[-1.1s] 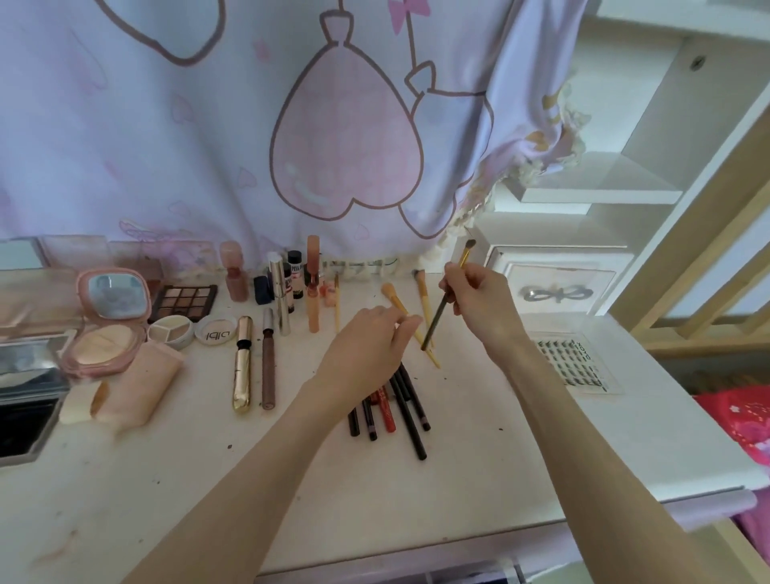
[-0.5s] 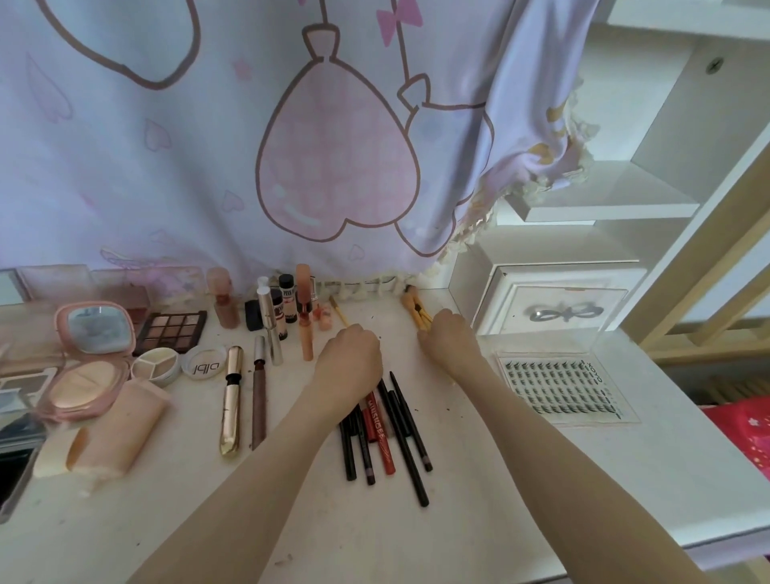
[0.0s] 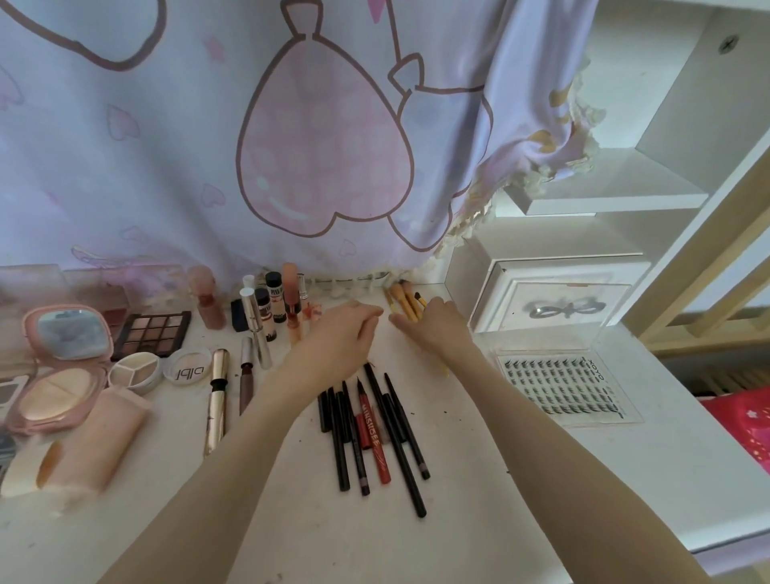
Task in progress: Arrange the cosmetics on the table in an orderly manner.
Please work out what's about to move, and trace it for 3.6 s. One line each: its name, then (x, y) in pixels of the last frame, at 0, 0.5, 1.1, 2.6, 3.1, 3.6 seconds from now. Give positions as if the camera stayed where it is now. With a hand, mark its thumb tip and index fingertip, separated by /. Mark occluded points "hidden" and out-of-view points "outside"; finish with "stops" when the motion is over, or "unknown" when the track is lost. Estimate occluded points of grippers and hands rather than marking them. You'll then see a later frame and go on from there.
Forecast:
black-handled makeup brush: hidden hidden (183, 540) (132, 538) (116, 523) hidden
bunch of yellow makeup brushes: (413, 313) (414, 327) (190, 500) (148, 537) (130, 528) (105, 520)
left hand: (376, 312)/(385, 302) (347, 368)/(364, 355) (84, 513)/(112, 506) outside/(143, 508) outside/(127, 506) outside/(150, 480)
right hand: (393, 312)/(426, 310) (426, 341)/(431, 330) (150, 502)/(124, 515) (172, 532)/(158, 505) (170, 556)/(139, 509) (186, 583)/(184, 525)

